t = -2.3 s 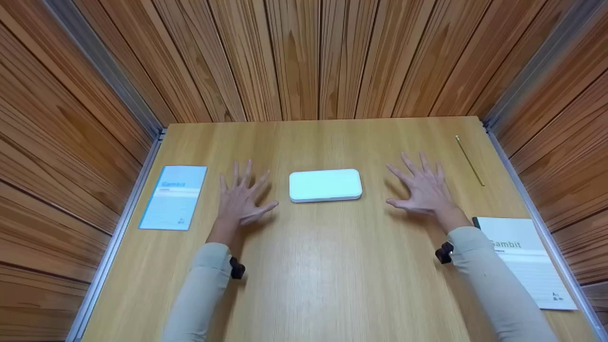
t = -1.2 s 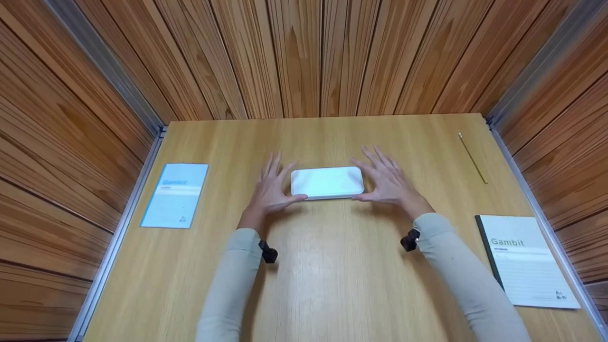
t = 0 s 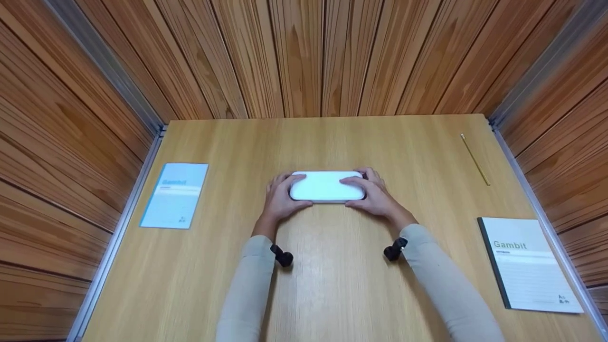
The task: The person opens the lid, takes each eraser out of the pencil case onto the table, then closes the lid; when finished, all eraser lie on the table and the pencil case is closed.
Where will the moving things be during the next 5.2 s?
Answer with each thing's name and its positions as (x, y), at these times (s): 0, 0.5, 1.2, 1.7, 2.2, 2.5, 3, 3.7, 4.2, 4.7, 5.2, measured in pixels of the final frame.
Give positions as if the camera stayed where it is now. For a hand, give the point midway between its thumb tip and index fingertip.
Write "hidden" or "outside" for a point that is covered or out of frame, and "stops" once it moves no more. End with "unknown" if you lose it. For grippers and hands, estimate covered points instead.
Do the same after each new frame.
right hand: (347, 193) (347, 194) (347, 194) (347, 193) (348, 193) (347, 193) (347, 194) (348, 191) (351, 185) (356, 180) (358, 172)

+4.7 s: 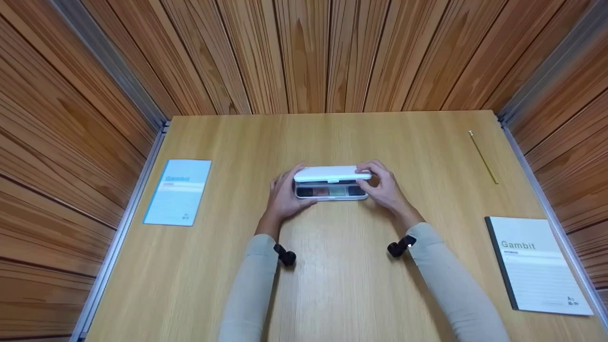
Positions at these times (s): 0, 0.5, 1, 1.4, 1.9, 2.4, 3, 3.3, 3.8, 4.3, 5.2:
right hand: (361, 178) (364, 170) (362, 159) (363, 156) (362, 157) (364, 157) (381, 166) (380, 170) (365, 178) (358, 181) (356, 181)

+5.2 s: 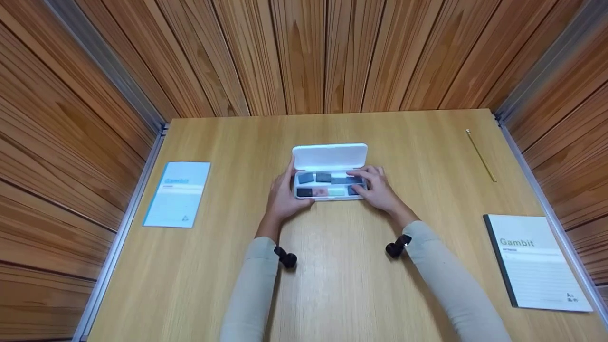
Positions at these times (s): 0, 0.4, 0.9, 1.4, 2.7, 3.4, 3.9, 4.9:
blue-gray eraser: (354, 180) (354, 180) (356, 181) (357, 179) (377, 170) (410, 168) stops
right hand: (354, 181) (352, 181) (354, 183) (355, 181) (378, 169) (411, 167) (416, 169) (405, 167)

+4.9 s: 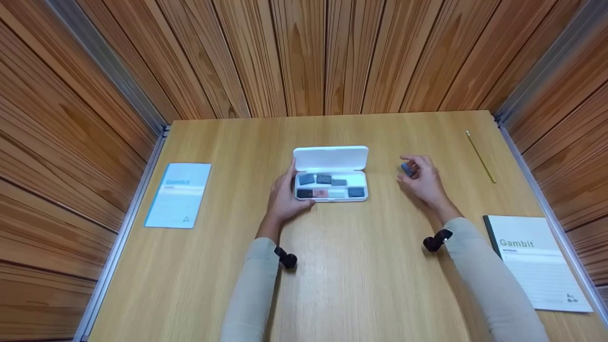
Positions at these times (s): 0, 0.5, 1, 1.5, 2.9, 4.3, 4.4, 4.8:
gray eraser: (339, 182) (339, 182) (339, 182) (339, 182) (342, 181) (347, 174) (350, 174) (366, 173)
right hand: (405, 168) (385, 172) (364, 175) (347, 178) (340, 184) (347, 176) (350, 176) (366, 175)

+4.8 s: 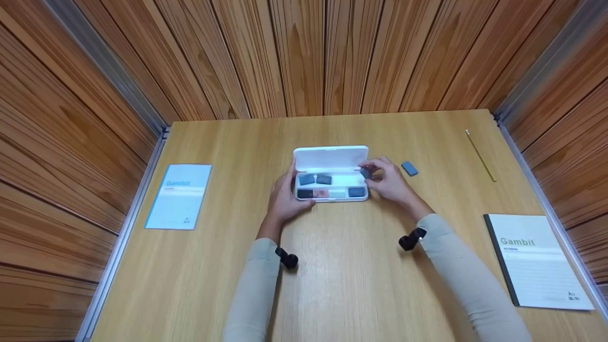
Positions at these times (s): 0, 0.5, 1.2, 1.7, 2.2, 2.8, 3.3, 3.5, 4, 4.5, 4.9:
gray eraser: (366, 173) (392, 169) (427, 170) stops
right hand: (367, 175) (394, 170) (428, 171) (432, 173) (431, 173) (423, 173) (402, 177) (393, 177) (371, 178) (349, 178) (337, 177)

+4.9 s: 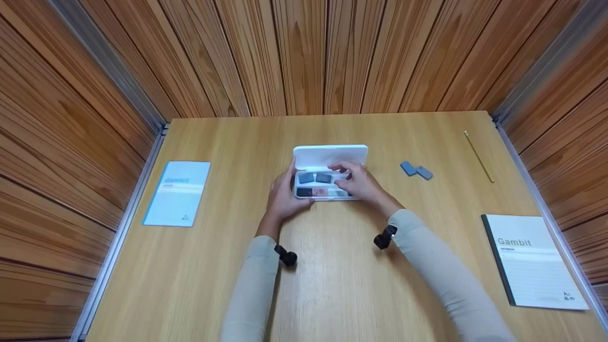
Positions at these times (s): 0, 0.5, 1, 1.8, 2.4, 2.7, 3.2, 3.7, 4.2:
dark gray eraser: (324, 178) (324, 178) (324, 181) (327, 181) (329, 180) (329, 178) (329, 176) (333, 174) (351, 174)
right hand: (336, 176) (328, 179) (322, 183) (323, 187) (333, 182) (334, 180) (335, 178) (338, 175) (357, 175)

